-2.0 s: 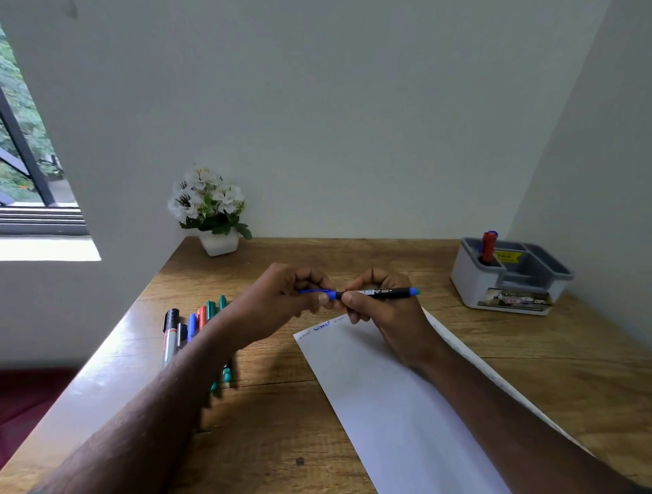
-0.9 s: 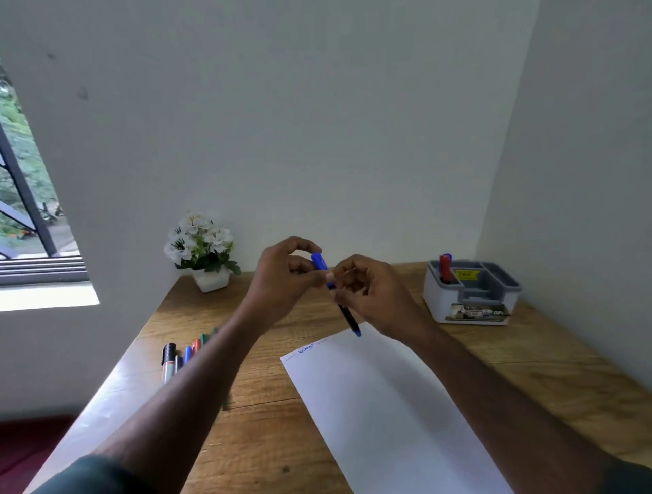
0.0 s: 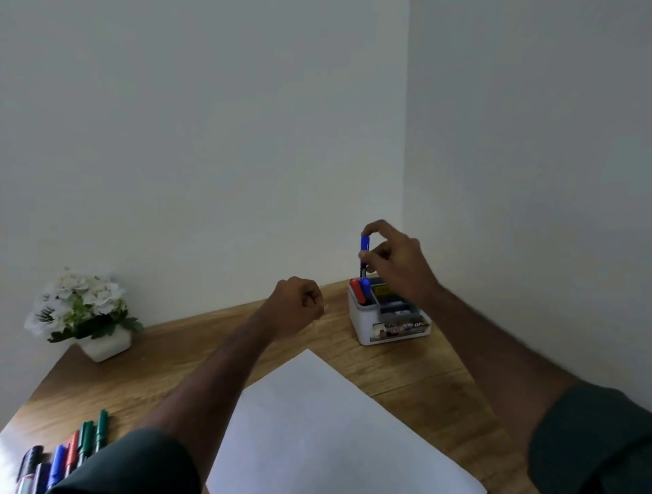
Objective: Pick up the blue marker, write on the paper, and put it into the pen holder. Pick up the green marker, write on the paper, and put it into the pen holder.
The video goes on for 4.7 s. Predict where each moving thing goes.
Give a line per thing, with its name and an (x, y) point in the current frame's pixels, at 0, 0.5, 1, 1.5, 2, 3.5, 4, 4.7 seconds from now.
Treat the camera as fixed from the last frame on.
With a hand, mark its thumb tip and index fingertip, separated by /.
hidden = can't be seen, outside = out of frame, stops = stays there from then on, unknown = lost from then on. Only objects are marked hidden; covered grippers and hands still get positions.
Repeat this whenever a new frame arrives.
blue-capped black marker: (364, 263) (369, 291) stops
green marker: (102, 433) (102, 433) (102, 433) (97, 451) (173, 371) (298, 360) (290, 370) (288, 369)
left hand: (323, 307)/(317, 309) (307, 302)/(309, 307) (163, 375)/(140, 392) (63, 445)/(36, 464) (152, 391)/(159, 379) (234, 416)/(205, 405) stops
right hand: (363, 252)/(363, 239) (358, 262)/(354, 268) (179, 364)/(181, 378) (97, 467)/(111, 456) (169, 368)/(170, 371) (269, 381)/(276, 388) (264, 389)/(275, 395) (264, 387)/(273, 394)

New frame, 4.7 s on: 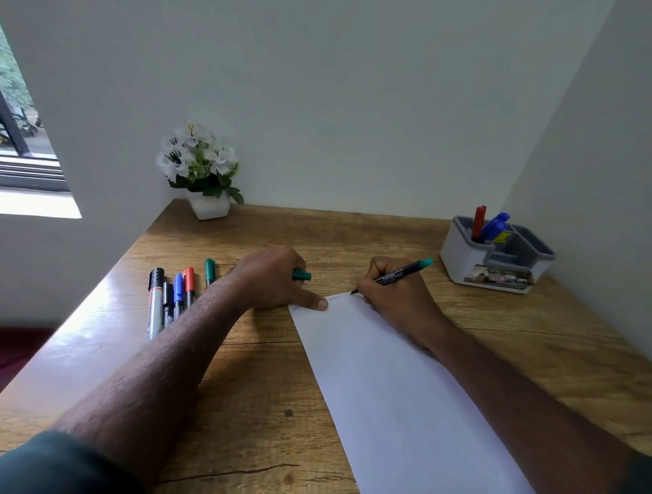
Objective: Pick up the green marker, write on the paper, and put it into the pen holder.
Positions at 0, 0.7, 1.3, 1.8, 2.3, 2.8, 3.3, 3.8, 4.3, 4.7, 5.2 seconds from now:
green marker: (393, 276) (397, 276) (398, 275) (401, 273) (407, 271) (408, 270) (392, 262) (452, 236) (565, 210) (524, 215) hidden
left hand: (329, 302)/(302, 281) (330, 301)/(302, 283) (330, 302)/(301, 284) (329, 303)/(303, 283) (323, 259)/(331, 270) (331, 272)/(342, 265) (351, 279)/(354, 272) (425, 301)/(413, 272) (452, 311)/(440, 279) (450, 310)/(436, 281) (443, 304)/(428, 275)
right hand: (362, 286)/(372, 293) (364, 285)/(376, 293) (367, 283)/(380, 290) (368, 283)/(386, 289) (379, 266)/(373, 270) (378, 265)/(378, 270) (357, 262)/(375, 268) (427, 245)/(419, 252) (575, 224)/(564, 208) (530, 216)/(520, 202) (503, 204)/(492, 187)

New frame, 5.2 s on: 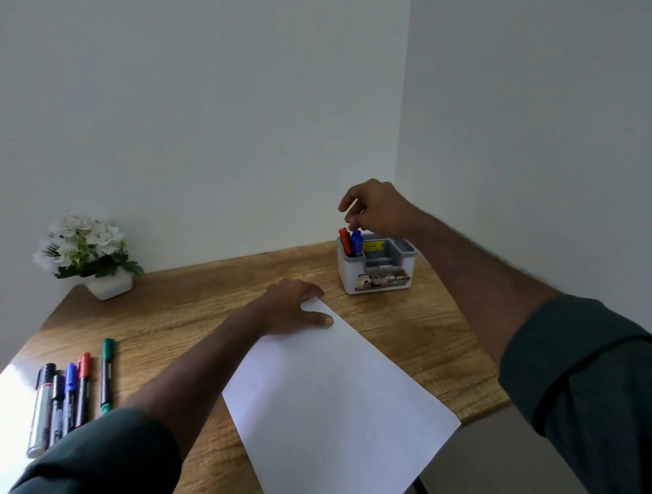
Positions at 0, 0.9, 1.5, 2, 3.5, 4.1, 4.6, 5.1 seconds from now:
green marker: (107, 377) (107, 377) (151, 322) (244, 301) (311, 296) stops
left hand: (332, 318)/(323, 295) (67, 353)/(76, 359) (121, 339)/(123, 314) (224, 315)/(234, 314) (248, 351)/(253, 321) stops
right hand: (356, 222)/(345, 210) (104, 371)/(123, 371) (162, 324)/(168, 333) (237, 294)/(239, 300) (283, 314)/(286, 321) (280, 310)/(287, 317) (281, 311)/(291, 316) (282, 310)/(294, 315)

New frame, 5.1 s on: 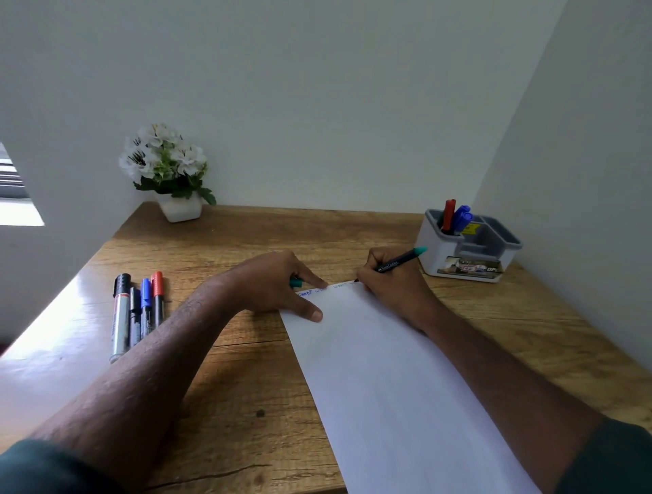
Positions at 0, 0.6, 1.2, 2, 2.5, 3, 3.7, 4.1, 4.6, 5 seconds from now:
green marker: (391, 264) (394, 263) (395, 261) (392, 263) (381, 268) (373, 263) (412, 203) (519, 179) (495, 186) (471, 193)
left hand: (323, 314)/(326, 282) (323, 312)/(327, 281) (323, 313)/(328, 280) (313, 260)/(324, 266) (323, 270)/(328, 268) (338, 274)/(340, 273) (355, 284)/(345, 265) (414, 261)/(407, 248) (411, 254)/(405, 244) (406, 249)/(400, 239)
right hand: (361, 275)/(374, 283) (362, 274)/(376, 281) (364, 272)/(378, 280) (360, 261)/(360, 266) (353, 266)/(356, 272) (341, 269)/(351, 273) (402, 226)/(391, 223) (518, 183)/(525, 177) (486, 179)/(485, 169) (461, 195)/(461, 182)

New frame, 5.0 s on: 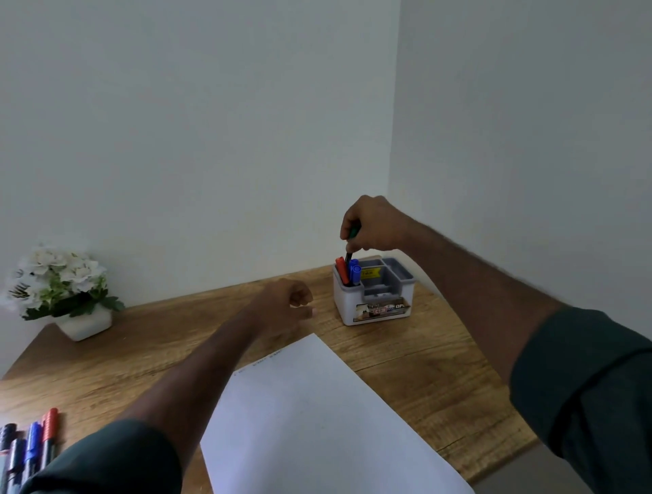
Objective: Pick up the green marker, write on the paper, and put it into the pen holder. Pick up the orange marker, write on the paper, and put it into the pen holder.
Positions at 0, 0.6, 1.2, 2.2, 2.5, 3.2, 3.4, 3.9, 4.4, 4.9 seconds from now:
green marker: (350, 250) (345, 259) (340, 268) stops
orange-capped black marker: (49, 440) (49, 440) (49, 440) (174, 347) (236, 336) (276, 321) (275, 328) (323, 314) (316, 325) (312, 331)
left hand: (316, 309)/(311, 299) (257, 312)/(253, 309) (8, 424)/outside (148, 373)/(155, 365) (211, 358)/(227, 359) (246, 335)/(256, 343) (248, 341)/(258, 352) (238, 352)/(238, 340) (253, 396)/(257, 358) (251, 400)/(256, 362)
right hand: (348, 250)/(346, 239) (283, 239)/(277, 246) (39, 455)/(60, 458) (161, 345)/(167, 346) (216, 331)/(221, 346) (263, 311)/(271, 330) (264, 319)/(272, 337) (306, 310)/(320, 319) (291, 342)/(293, 349) (289, 345)/(295, 354)

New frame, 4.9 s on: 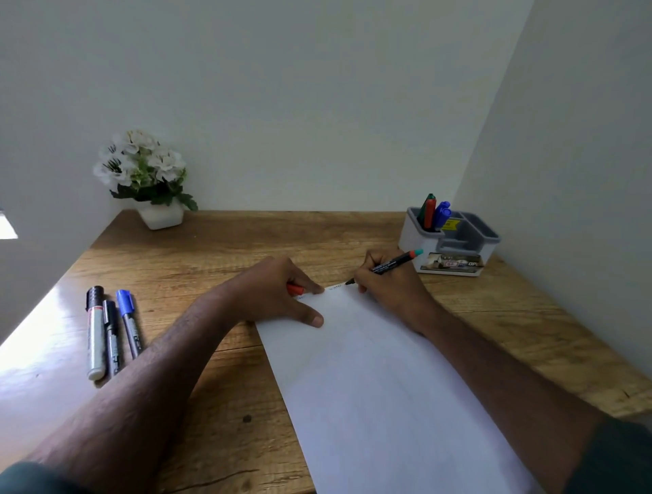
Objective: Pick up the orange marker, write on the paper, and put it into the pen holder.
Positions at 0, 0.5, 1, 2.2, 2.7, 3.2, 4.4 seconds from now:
orange-capped black marker: (385, 267) (386, 266) (386, 265) (390, 264) (398, 262) (388, 252) (355, 256)
left hand: (321, 316)/(324, 284) (321, 314)/(323, 284) (321, 316)/(323, 284) (321, 315)/(323, 284) (321, 302)/(320, 271) (305, 267)/(311, 261) (325, 263)/(317, 248)
right hand: (358, 276)/(364, 285) (358, 274)/(367, 284) (359, 274)/(369, 284) (361, 271)/(373, 279) (371, 265)/(377, 276) (358, 250)/(360, 257) (357, 246)/(341, 259)

